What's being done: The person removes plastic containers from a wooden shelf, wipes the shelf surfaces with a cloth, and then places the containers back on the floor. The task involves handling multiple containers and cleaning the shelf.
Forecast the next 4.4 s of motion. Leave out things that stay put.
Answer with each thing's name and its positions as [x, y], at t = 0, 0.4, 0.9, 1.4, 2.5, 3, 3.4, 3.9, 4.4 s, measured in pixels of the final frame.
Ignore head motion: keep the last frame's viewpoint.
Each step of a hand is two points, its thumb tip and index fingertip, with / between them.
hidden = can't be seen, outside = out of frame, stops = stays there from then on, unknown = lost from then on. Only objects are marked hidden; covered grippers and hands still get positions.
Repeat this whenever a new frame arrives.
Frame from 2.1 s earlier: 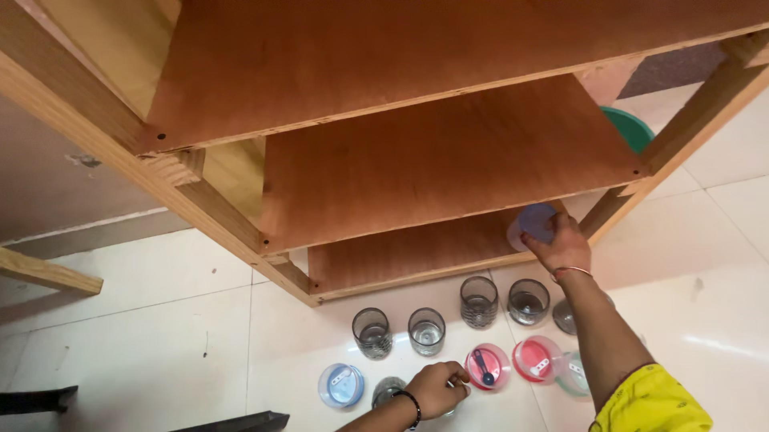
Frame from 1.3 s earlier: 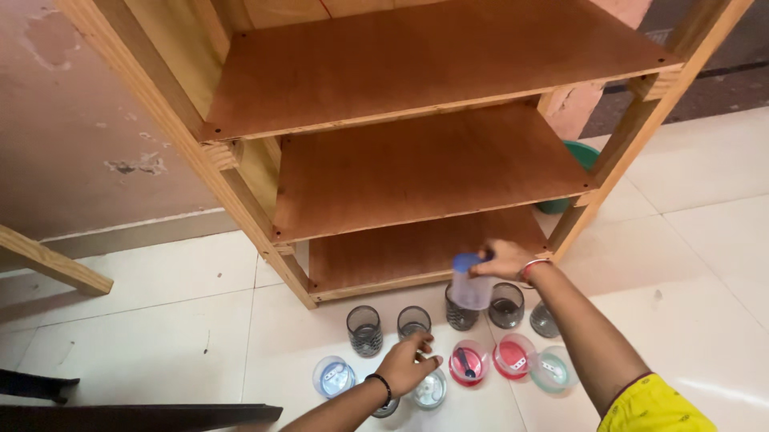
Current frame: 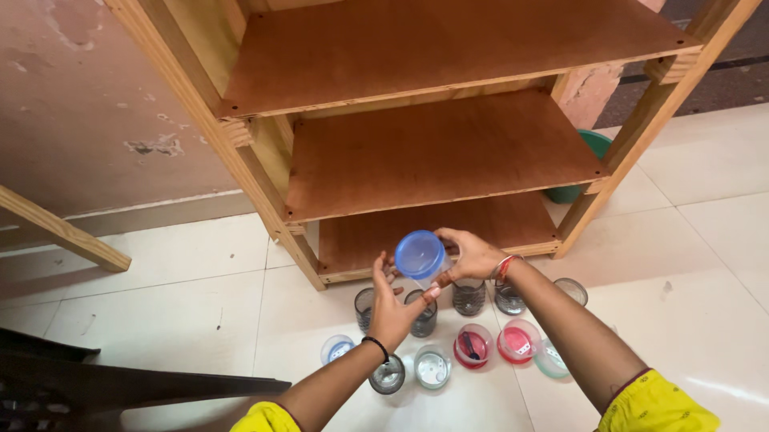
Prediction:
clear plastic container: [424, 264] [442, 276] [443, 281] [444, 279] [439, 261] [434, 242] [432, 243] [419, 259] [417, 267]
blue plastic lid: [419, 254] [428, 279] [429, 287] [431, 287] [415, 271] [407, 274] [407, 278] [408, 287] [408, 284]
left hand: [437, 292]/[382, 251] [438, 308]/[413, 258] [433, 317]/[431, 266] [435, 316]/[427, 265] [429, 287]/[402, 257] [387, 268]/[406, 269] [382, 265]/[411, 269] [383, 266]/[409, 267] [378, 271]/[397, 263]
right hand: [436, 289]/[426, 244] [454, 301]/[434, 256] [457, 305]/[432, 263] [458, 306]/[431, 264] [453, 288]/[433, 243] [442, 272]/[437, 228] [435, 278]/[423, 224] [426, 296]/[408, 245] [428, 305]/[406, 255]

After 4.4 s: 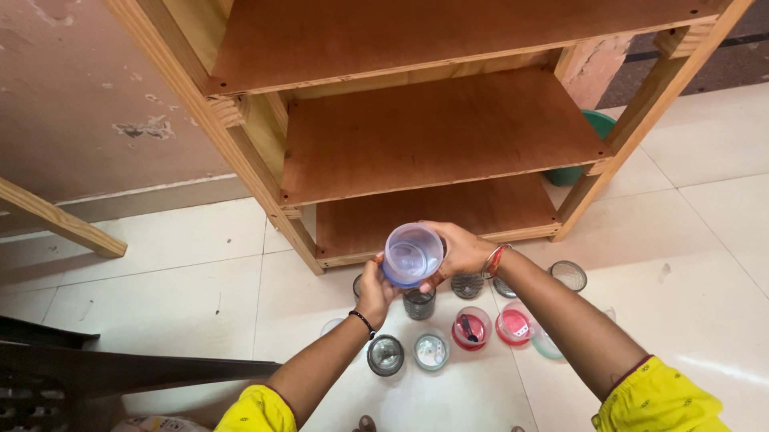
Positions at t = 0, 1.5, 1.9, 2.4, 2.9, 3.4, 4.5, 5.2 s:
clear plastic container: [413, 253] [494, 362] [494, 371] [489, 367] stops
blue plastic lid: [405, 271] [491, 369] [491, 374] [487, 368] stops
white wiping cloth: hidden [597, 326] [597, 326] [597, 326] [597, 326] [597, 326] [593, 318] [588, 313]
left hand: [374, 258]/[394, 250] [430, 310]/[435, 308] [431, 315]/[434, 313] [431, 321]/[432, 315] [436, 333]/[436, 325] [446, 340]/[445, 331] [456, 346]/[455, 340] [454, 343]/[452, 339]
right hand: [425, 292]/[403, 241] [501, 396]/[489, 336] [487, 397]/[497, 354] [499, 396]/[509, 351] [576, 377]/[571, 370] [588, 232]/[591, 236] [600, 342]/[602, 343] [573, 322]/[584, 339]

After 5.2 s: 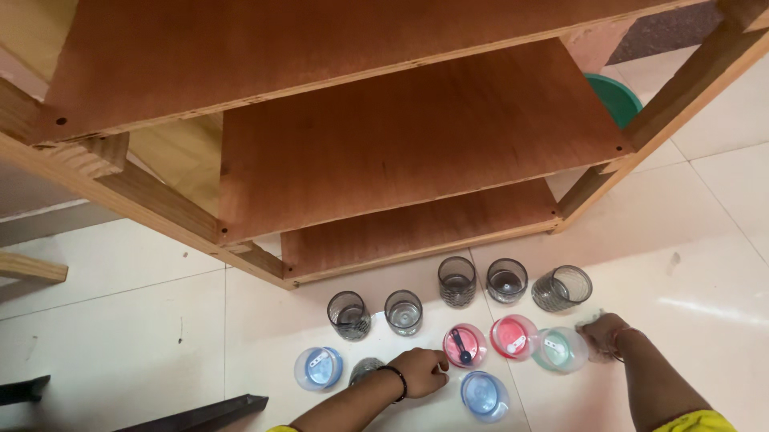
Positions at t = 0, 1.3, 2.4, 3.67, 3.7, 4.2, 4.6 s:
white wiping cloth: [591, 324] [496, 262] [382, 317] [350, 210] [348, 209] [315, 212] [247, 217]
left hand: [444, 380]/[442, 371] [441, 349]/[433, 323] [384, 301]/[381, 298] [357, 209]/[360, 206] [355, 209]/[357, 205] [323, 218]/[333, 218] [256, 227]/[275, 210]
right hand: [573, 330]/[586, 348] [512, 239]/[501, 238] [409, 347]/[399, 265] [383, 227]/[345, 196] [382, 226]/[344, 196] [343, 236]/[321, 199] [264, 249]/[256, 214]

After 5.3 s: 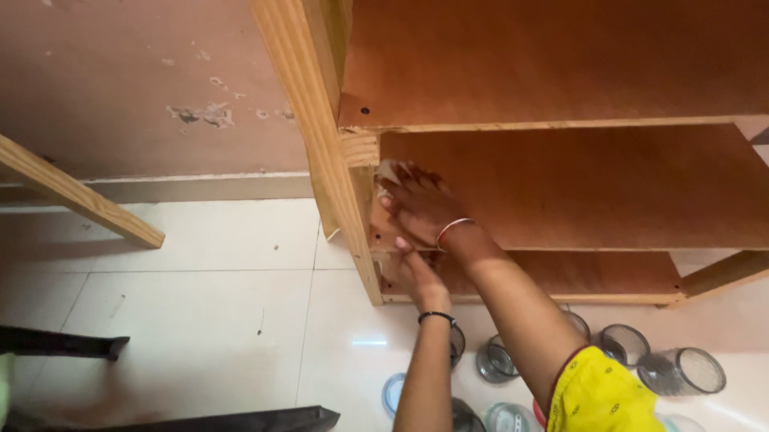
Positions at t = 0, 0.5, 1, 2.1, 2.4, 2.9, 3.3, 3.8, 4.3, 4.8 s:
white wiping cloth: [387, 175] hidden hidden hidden hidden hidden hidden [405, 175] [554, 166] [718, 188]
left hand: [396, 242]/[417, 234] [415, 244]/[430, 241] [401, 252]/[413, 265] [390, 263]/[403, 255] [395, 255]/[409, 258] [401, 253]/[412, 251] [411, 250]/[423, 245] [412, 241]/[433, 247] [406, 231]/[429, 254] [403, 236]/[428, 257]

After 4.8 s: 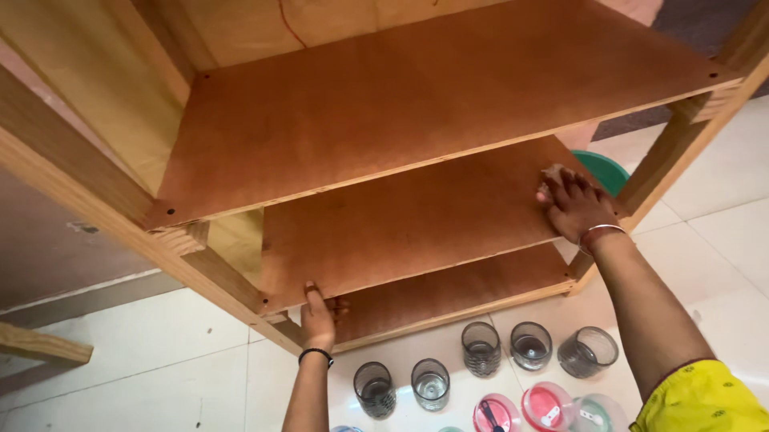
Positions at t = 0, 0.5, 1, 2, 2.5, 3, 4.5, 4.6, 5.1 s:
white wiping cloth: [552, 178] [538, 199] [388, 238] [287, 230] hidden hidden hidden hidden [282, 250]
left hand: [308, 283]/[341, 296] [310, 278]/[342, 291] [316, 282]/[337, 291] [296, 291]/[316, 294] [298, 305]/[323, 307] [295, 319]/[306, 308] [294, 296]/[326, 294] [296, 294]/[333, 293] [298, 291]/[316, 281]
right hand: [546, 199]/[548, 170] [531, 229]/[536, 190] [376, 280]/[380, 234] [282, 264]/[281, 232] [286, 221]/[294, 201] [380, 168]/[391, 149] [378, 205]/[388, 187] [343, 221]/[356, 200] [277, 286]/[275, 252]

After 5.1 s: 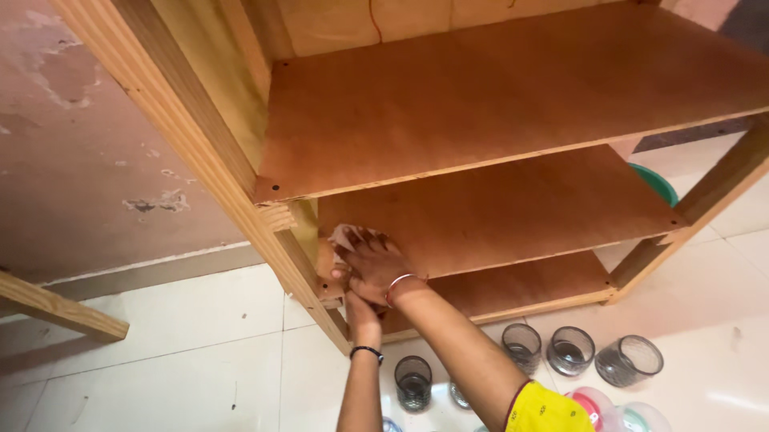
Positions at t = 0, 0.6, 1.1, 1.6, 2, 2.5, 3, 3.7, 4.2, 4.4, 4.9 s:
white wiping cloth: [342, 238] [480, 204] [604, 196] [593, 211] [500, 229] [358, 278] [341, 254] [340, 222] [445, 200] [486, 192] [584, 171]
left hand: [346, 281]/[361, 273] [337, 279]/[369, 290] [340, 280]/[373, 291] [342, 277]/[370, 288] [341, 279]/[360, 285] [318, 283]/[351, 283] [340, 292]/[357, 284] [365, 286]/[377, 283] [360, 297]/[365, 294] [356, 293]/[369, 287] [352, 279]/[384, 286]
right hand: [337, 273]/[334, 240] [470, 234]/[474, 203] [588, 217]/[601, 188] [562, 237]/[590, 201] [475, 267]/[491, 222] [351, 323]/[350, 280] [333, 289]/[335, 255] [337, 235]/[338, 214] [435, 187]/[440, 169] [502, 164]/[512, 145] [570, 194]/[584, 163]

